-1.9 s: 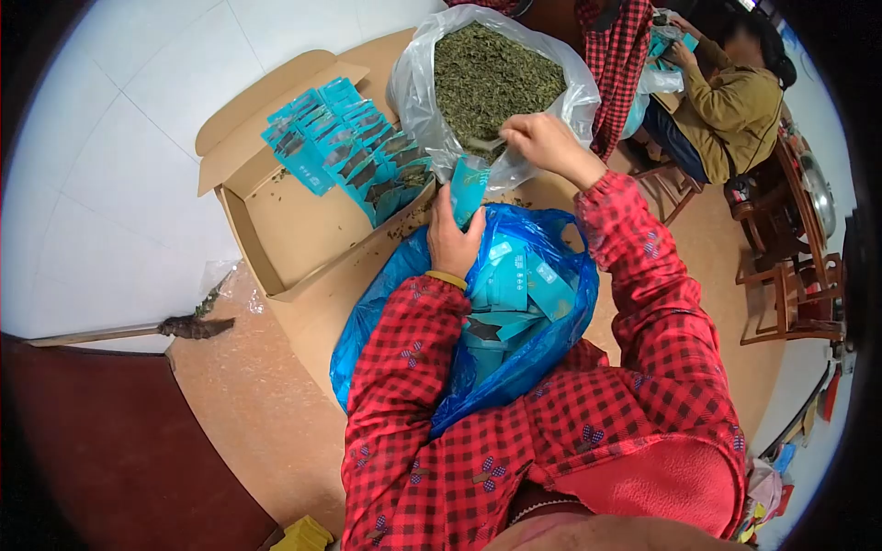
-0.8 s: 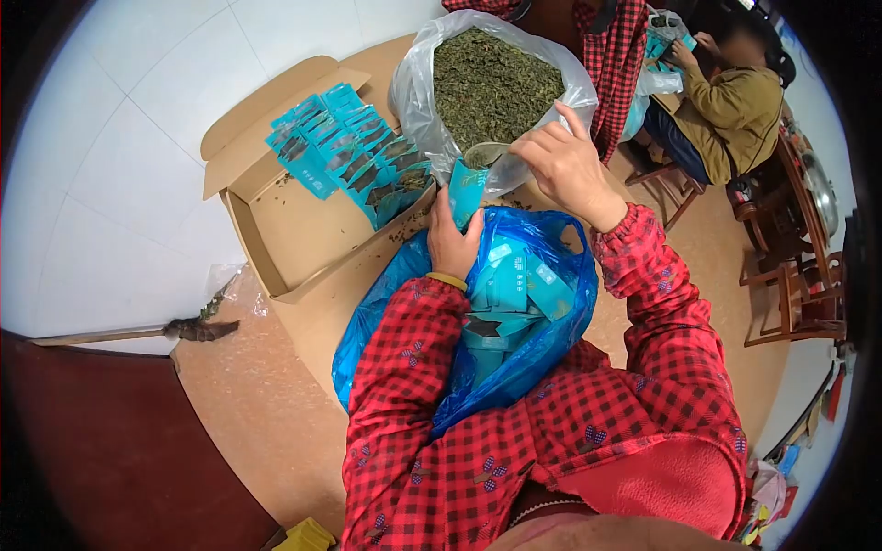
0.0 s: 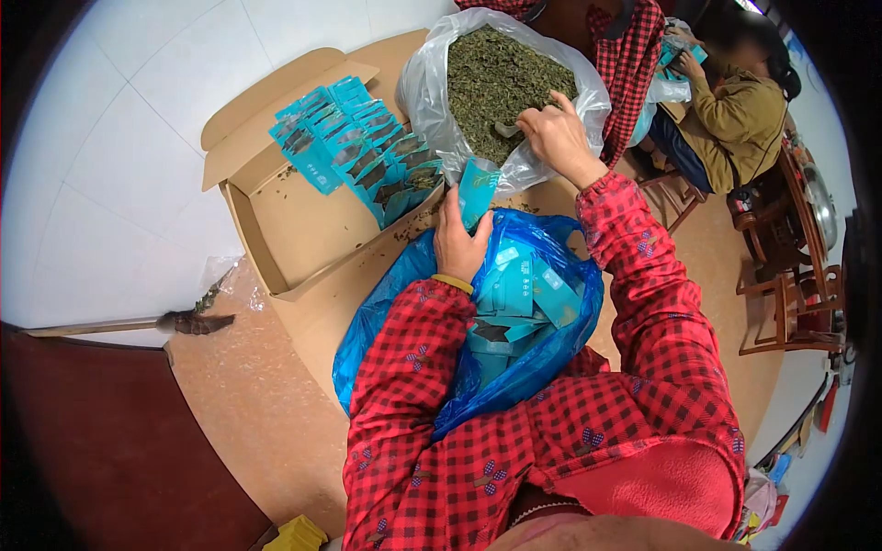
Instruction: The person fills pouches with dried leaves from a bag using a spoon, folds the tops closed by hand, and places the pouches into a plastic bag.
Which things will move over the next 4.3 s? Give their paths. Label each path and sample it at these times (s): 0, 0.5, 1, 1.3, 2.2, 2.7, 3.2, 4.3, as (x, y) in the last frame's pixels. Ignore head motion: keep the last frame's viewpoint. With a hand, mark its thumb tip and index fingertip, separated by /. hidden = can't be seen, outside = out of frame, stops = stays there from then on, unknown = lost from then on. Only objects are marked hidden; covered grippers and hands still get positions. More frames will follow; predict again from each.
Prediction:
clear plastic spoon: (507, 129) (512, 125) (510, 146) (505, 152) (500, 126) (515, 136) (504, 154) (498, 154)
right hand: (522, 124)/(526, 123) (530, 125)/(532, 123) (548, 149)/(546, 145) (549, 156)/(535, 149) (517, 121)/(519, 119) (540, 137)/(538, 134) (549, 163)/(536, 154) (516, 140)/(519, 139)

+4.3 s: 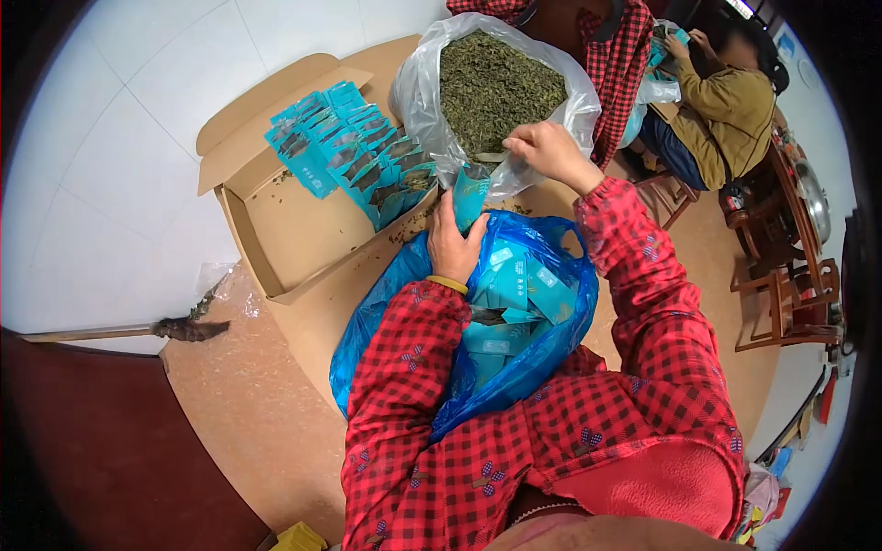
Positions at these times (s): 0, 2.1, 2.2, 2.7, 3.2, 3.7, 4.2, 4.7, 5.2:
clear plastic spoon: (491, 156) (494, 124) (498, 131) (490, 165) (498, 154) (504, 138) (473, 157) (492, 142) (485, 157)
right hand: (508, 141)/(511, 141) (513, 119)/(515, 122) (521, 125)/(522, 128) (529, 173)/(513, 168) (525, 153)/(523, 145) (527, 141)/(524, 135) (490, 149)/(488, 150) (526, 140)/(524, 141) (528, 168)/(513, 161)

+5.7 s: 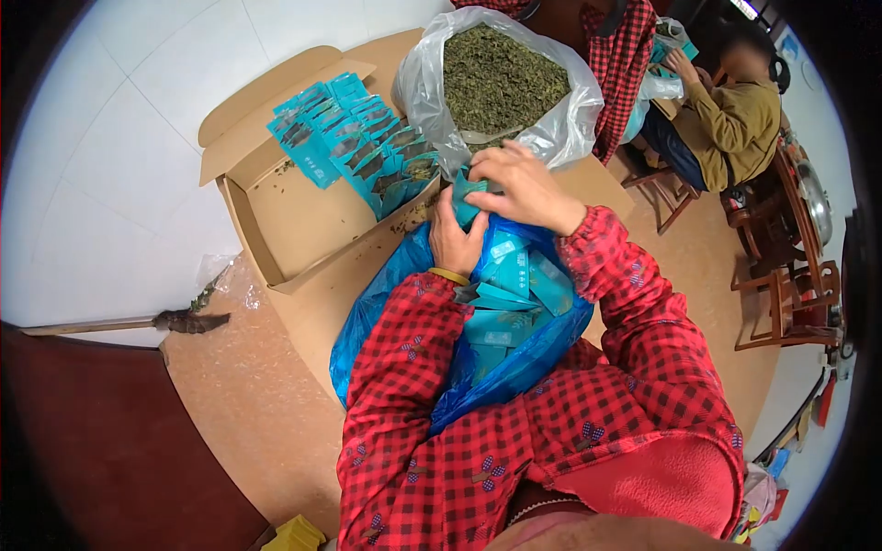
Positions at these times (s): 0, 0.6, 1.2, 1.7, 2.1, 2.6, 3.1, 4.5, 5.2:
teal pouch: (469, 197) (457, 196) (451, 202) (450, 203) (449, 203) (454, 206) (455, 177) (317, 169) hidden
left hand: (486, 215)/(449, 188) (481, 227)/(425, 202) (478, 227)/(427, 200) (464, 226)/(429, 198) (461, 227)/(423, 201) (462, 227)/(431, 202) (460, 227)/(427, 205) (469, 231)/(448, 206) (466, 211)/(457, 193)
right hand: (480, 193)/(477, 177) (468, 196)/(466, 182) (475, 200)/(463, 192) (475, 203)/(465, 191) (476, 200)/(468, 189) (477, 213)/(464, 200) (478, 169)/(471, 154) (325, 140)/(314, 139) (541, 227)/(532, 199)

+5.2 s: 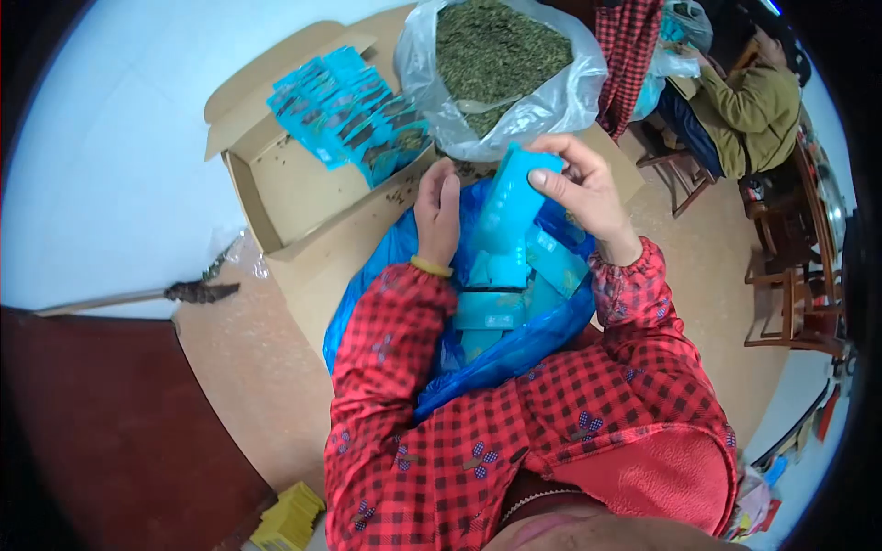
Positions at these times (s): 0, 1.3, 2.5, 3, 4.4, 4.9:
clear plastic spoon: (481, 106) (481, 106) (479, 106) (476, 107) (501, 134) (493, 149)
teal pouch: (515, 197) (468, 174) (466, 171) stops
left hand: (455, 180)/(448, 162) (491, 184)/(467, 169) (486, 185)/(454, 163) (474, 181)/(448, 161) (479, 179)/(445, 153) (483, 181)/(447, 152)
right hand: (523, 195)/(514, 166) (521, 140)/(512, 125) (504, 106)/(501, 100) (494, 107)/(495, 109) (541, 142)/(534, 135) (521, 160)/(512, 156)

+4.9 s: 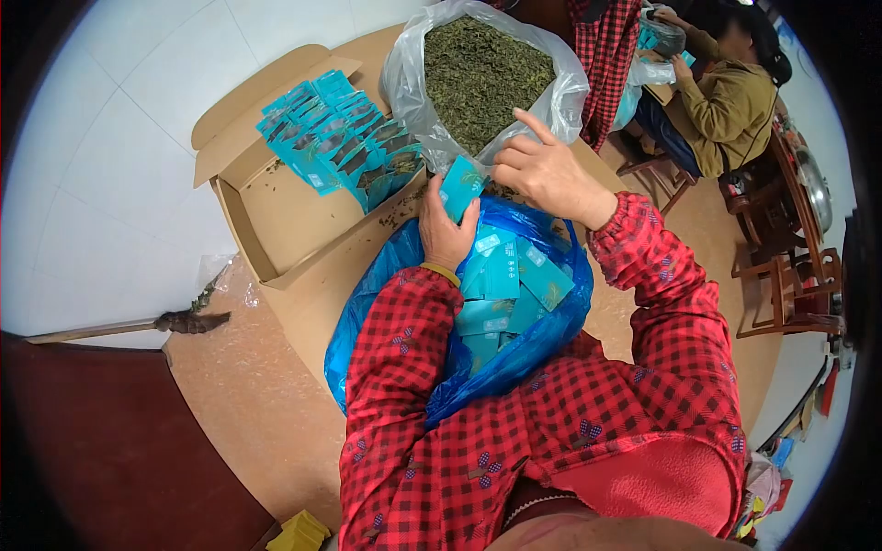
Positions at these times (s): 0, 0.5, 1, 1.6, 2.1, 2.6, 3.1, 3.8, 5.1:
clear plastic spoon: (485, 169) (487, 147) (458, 255) (456, 266) (466, 235) (719, 270) hidden hidden hidden
right hand: (513, 178)/(504, 175) (521, 179)/(506, 174) (495, 266)/(487, 257) (466, 256)/(469, 252) (474, 242)/(479, 240) (631, 238)/(619, 199) (680, 229)/(670, 188) (546, 187)/(516, 169) (649, 128)/(640, 112)

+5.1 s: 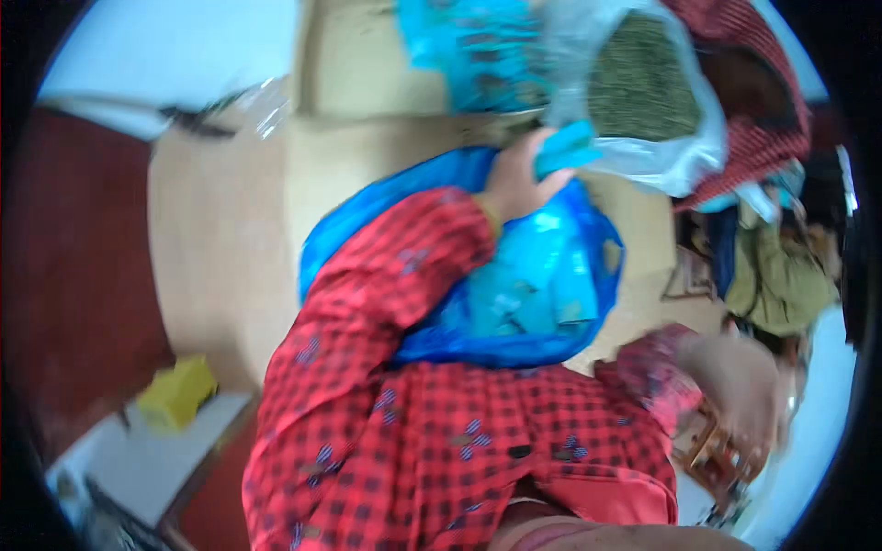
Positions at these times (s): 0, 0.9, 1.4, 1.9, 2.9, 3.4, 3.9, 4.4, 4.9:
clear plastic spoon: hidden (595, 99) (611, 108) (636, 127) (617, 150) (611, 142) (605, 125) (647, 123) (613, 138)
right hand: (737, 243)/(739, 225) (600, 135)/(592, 118) (612, 127)/(611, 114) (648, 140)/(645, 131) (646, 175)/(639, 171) (632, 184)/(625, 169) (631, 125)/(622, 132) (670, 140)/(668, 141) (638, 165)/(638, 152)

